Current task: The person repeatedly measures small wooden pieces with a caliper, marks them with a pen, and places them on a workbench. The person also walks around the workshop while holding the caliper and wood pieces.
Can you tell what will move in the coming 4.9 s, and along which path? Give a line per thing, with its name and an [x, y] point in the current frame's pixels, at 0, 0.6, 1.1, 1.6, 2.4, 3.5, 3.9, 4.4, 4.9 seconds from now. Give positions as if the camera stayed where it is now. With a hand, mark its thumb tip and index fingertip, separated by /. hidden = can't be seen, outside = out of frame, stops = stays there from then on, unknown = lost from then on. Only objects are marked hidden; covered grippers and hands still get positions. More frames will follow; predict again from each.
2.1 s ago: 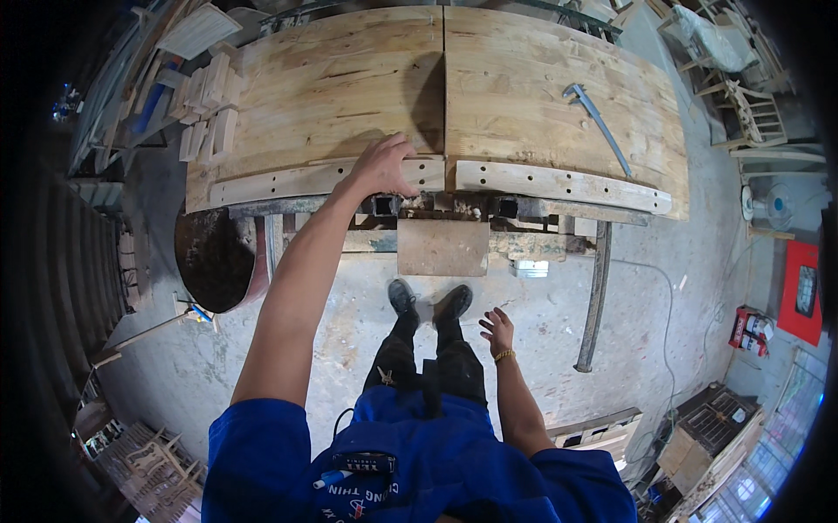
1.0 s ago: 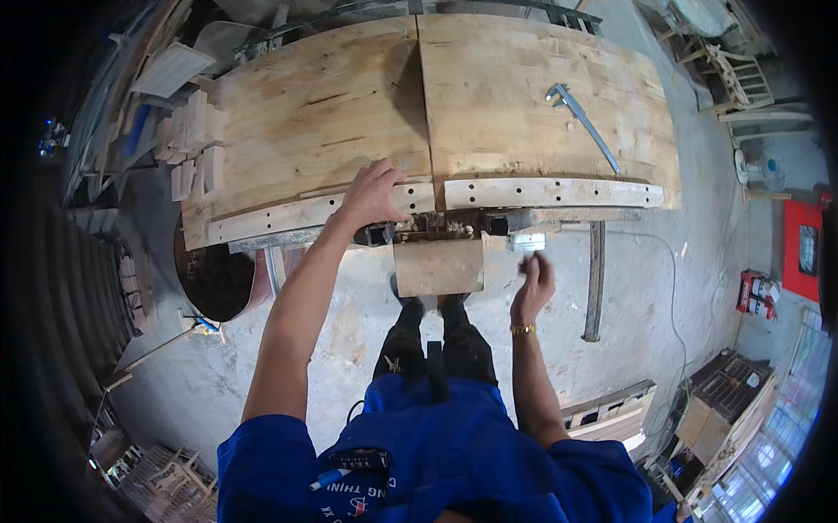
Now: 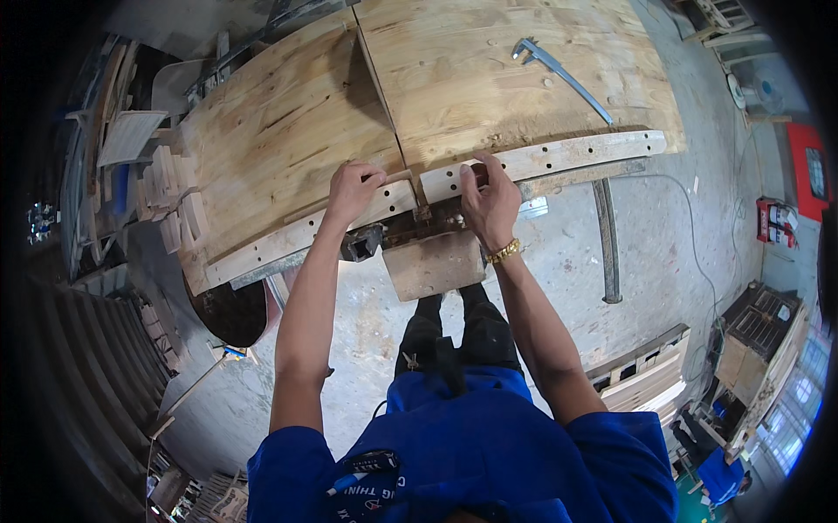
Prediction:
long thin wooden strip: [343, 195] [342, 197] [344, 200] [343, 200] [343, 200] [336, 202] [326, 193] [296, 186] [312, 168]
small wooden offcut: hidden hidden hidden hidden hidden hidden [408, 177] [456, 127] [437, 152]
plywood sliding saw table: [390, 111] [388, 110] [387, 114] [388, 114] [388, 109] [387, 105] [381, 90] [380, 64] [380, 64]
left hand: [381, 176]/[381, 176] [383, 173]/[382, 172] [383, 170]/[381, 169] [382, 169]/[380, 168] [382, 169]/[378, 167] [386, 176]/[385, 176] [390, 186]/[391, 177] [348, 187]/[348, 175] [435, 159]/[441, 146]

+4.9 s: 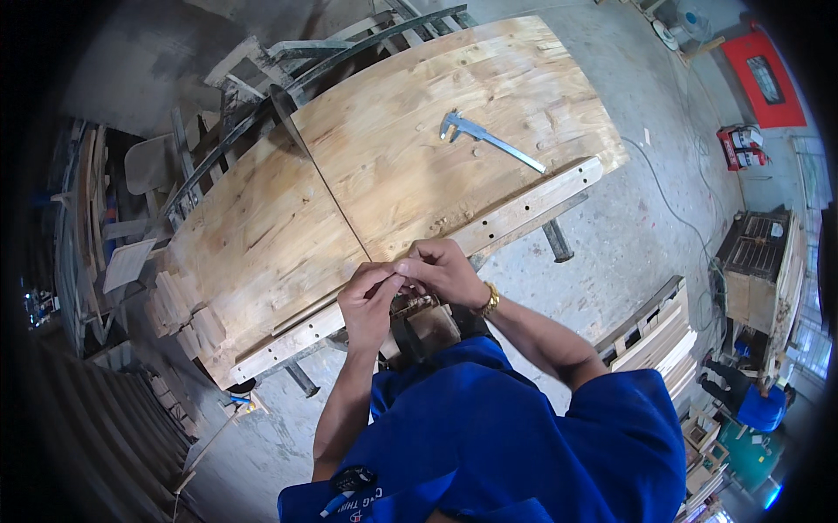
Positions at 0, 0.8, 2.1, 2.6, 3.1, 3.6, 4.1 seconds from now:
steel vernier caliper: [492, 140] [487, 135] [496, 170] [456, 188] [435, 212] [432, 214] [581, 265]
small wooden offcut: [397, 271] hidden hidden [397, 264] [386, 302] stops
left hand: [397, 275]/[398, 264] [410, 251]/[413, 247] [400, 160]/[395, 151] [394, 272]/[388, 238] [385, 313]/[372, 274] [383, 318]/[371, 270] [375, 303]/[386, 293]
right hand: [405, 258]/[411, 266] [495, 143]/[499, 136] [496, 174]/[504, 166] [486, 216]/[496, 152] [470, 251]/[494, 174] [462, 247]/[512, 175] [443, 308]/[445, 250]

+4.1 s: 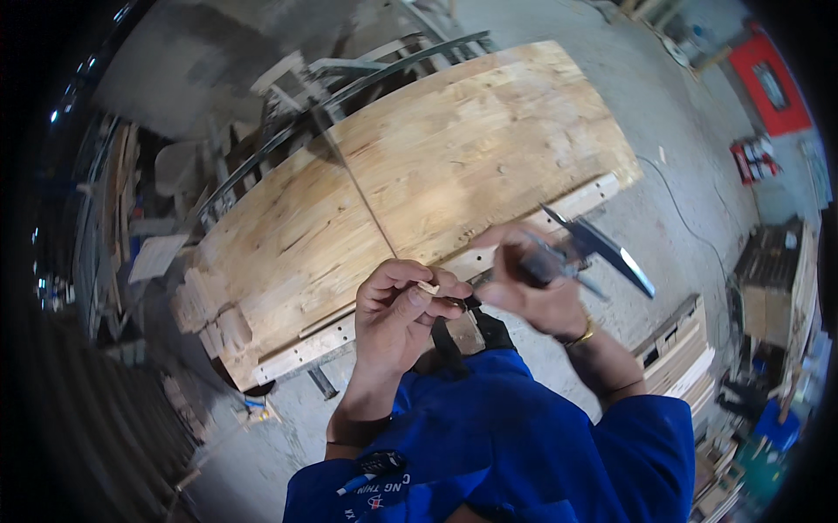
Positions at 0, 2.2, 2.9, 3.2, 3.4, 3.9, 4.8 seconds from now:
steel vernier caliper: [596, 248] hidden [572, 324] [343, 408] [300, 424] [120, 285] [258, 519]
long thin wooden strip: [335, 315] [347, 314] [328, 303] [297, 402] [278, 418] [118, 268] hidden
small wooden offcut: [427, 288] hidden hidden hidden hidden hidden outside
left hand: [418, 288]/[428, 279] [345, 290]/[347, 291] [322, 316]/[330, 314] [280, 416]/[291, 410] [258, 426]/[268, 422] [248, 459]/[253, 456] outside
right hand: [479, 292]/[479, 242] [502, 213]/[495, 215] [524, 317]/[518, 308] [337, 424]/[334, 414] [299, 438]/[298, 431] [117, 298]/[121, 299] outside/[267, 521]

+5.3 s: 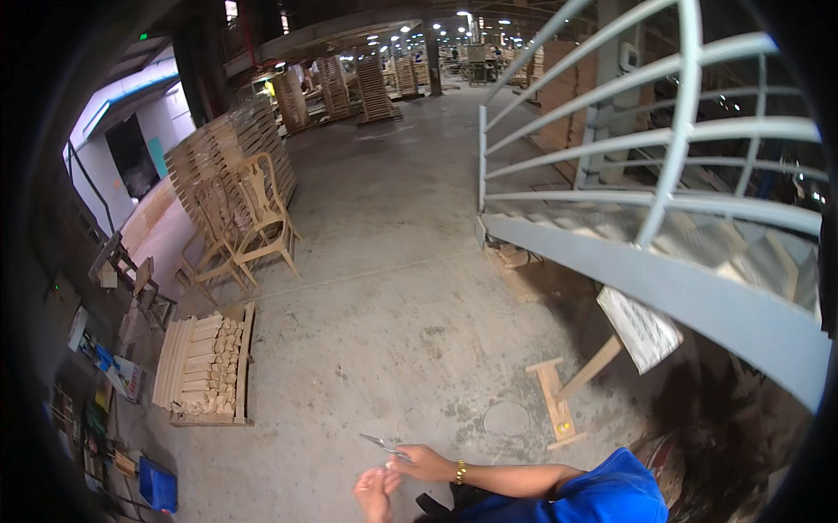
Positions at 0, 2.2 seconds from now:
steel vernier caliper: [389, 448] [406, 114]
left hand: [379, 471]/[382, 472] [356, 170]/[357, 171]
right hand: [391, 464]/[392, 460] [405, 115]/[406, 115]

